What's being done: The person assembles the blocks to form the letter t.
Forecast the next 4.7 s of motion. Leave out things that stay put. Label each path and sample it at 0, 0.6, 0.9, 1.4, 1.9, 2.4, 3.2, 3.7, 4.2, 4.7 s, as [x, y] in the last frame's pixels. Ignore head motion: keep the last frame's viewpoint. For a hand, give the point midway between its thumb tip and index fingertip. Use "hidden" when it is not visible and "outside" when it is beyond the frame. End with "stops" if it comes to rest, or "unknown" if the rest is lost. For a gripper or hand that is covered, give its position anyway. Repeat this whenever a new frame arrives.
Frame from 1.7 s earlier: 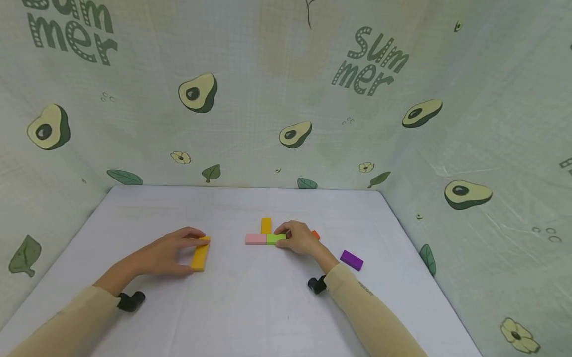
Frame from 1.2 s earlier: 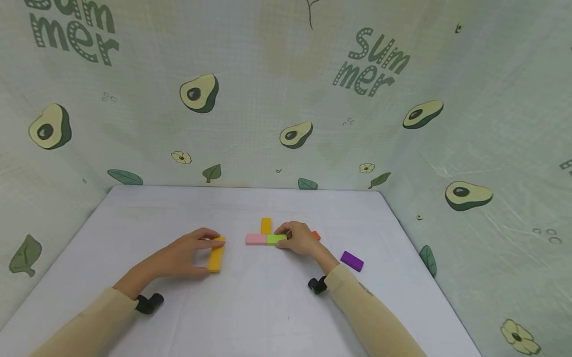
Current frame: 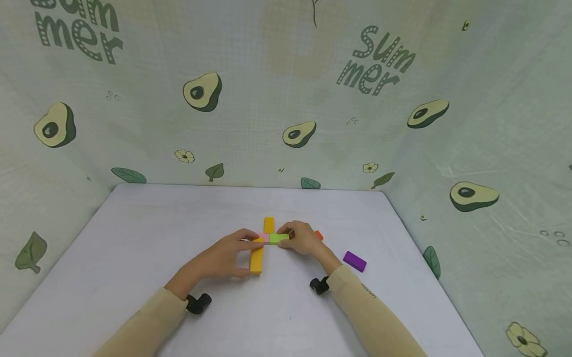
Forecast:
long yellow block: [257, 257] [266, 260] stops
left hand: [258, 263] [267, 267] [268, 270] [269, 271] [267, 274] [267, 272] stops

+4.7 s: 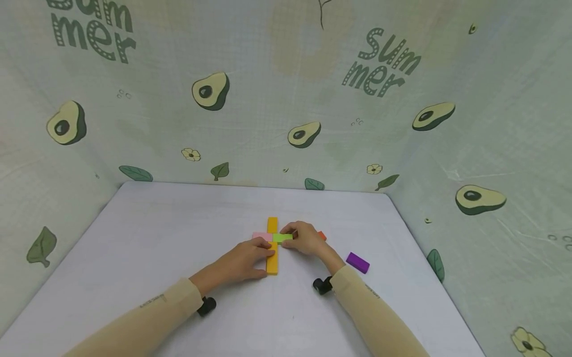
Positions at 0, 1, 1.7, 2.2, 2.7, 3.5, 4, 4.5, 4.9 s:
small red-orange block: [323, 235] [323, 235] [319, 237] [319, 238] [318, 240] [316, 252] [304, 268] [290, 278] [283, 281]
right hand: [282, 242] [309, 235] [321, 239] [321, 242] [322, 245] [319, 257] [306, 274] [292, 284] [285, 288]

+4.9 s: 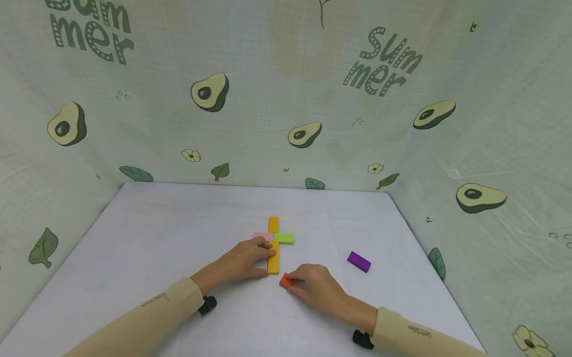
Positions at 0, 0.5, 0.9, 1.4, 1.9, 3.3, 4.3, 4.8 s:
right hand: [287, 288] [286, 290] [281, 290] [279, 289] [279, 289] [291, 279] [351, 259] [360, 263]

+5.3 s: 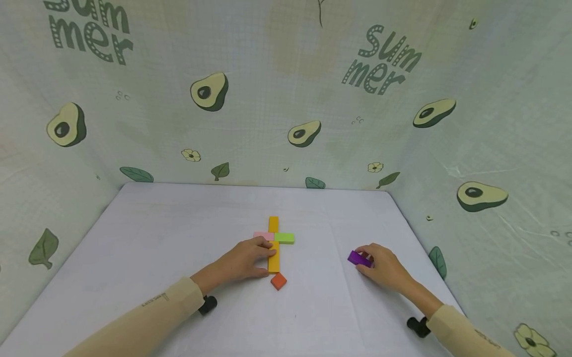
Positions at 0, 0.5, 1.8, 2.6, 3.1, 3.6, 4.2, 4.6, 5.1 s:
purple block: [360, 260] [358, 260] [318, 273] [305, 280] [303, 284] stops
right hand: [360, 264] [358, 264] [317, 278] [302, 285] [300, 290] [297, 291] stops

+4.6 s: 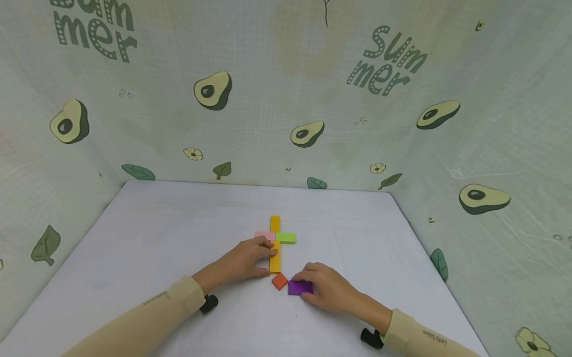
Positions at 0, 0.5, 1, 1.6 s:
right hand: [297, 294] [297, 293] [298, 293] [307, 284]

